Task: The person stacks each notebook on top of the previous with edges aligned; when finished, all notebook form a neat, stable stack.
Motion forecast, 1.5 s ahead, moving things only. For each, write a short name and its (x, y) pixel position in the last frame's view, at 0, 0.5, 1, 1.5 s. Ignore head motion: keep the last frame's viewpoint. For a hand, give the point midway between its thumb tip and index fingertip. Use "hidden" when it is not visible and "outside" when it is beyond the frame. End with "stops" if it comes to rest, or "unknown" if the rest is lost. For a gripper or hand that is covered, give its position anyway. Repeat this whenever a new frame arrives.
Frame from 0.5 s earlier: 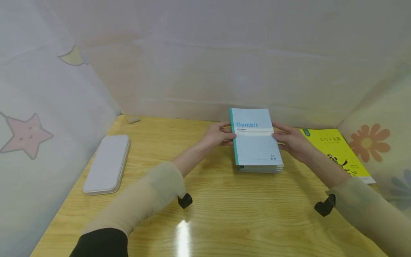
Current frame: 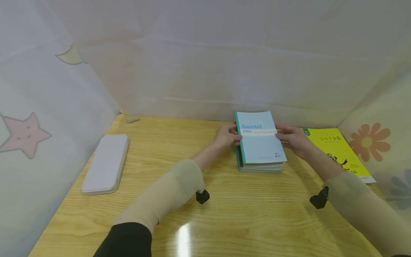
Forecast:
left hand: (233, 131) (233, 135) stops
right hand: (269, 129) (267, 134) (267, 137) (267, 138)

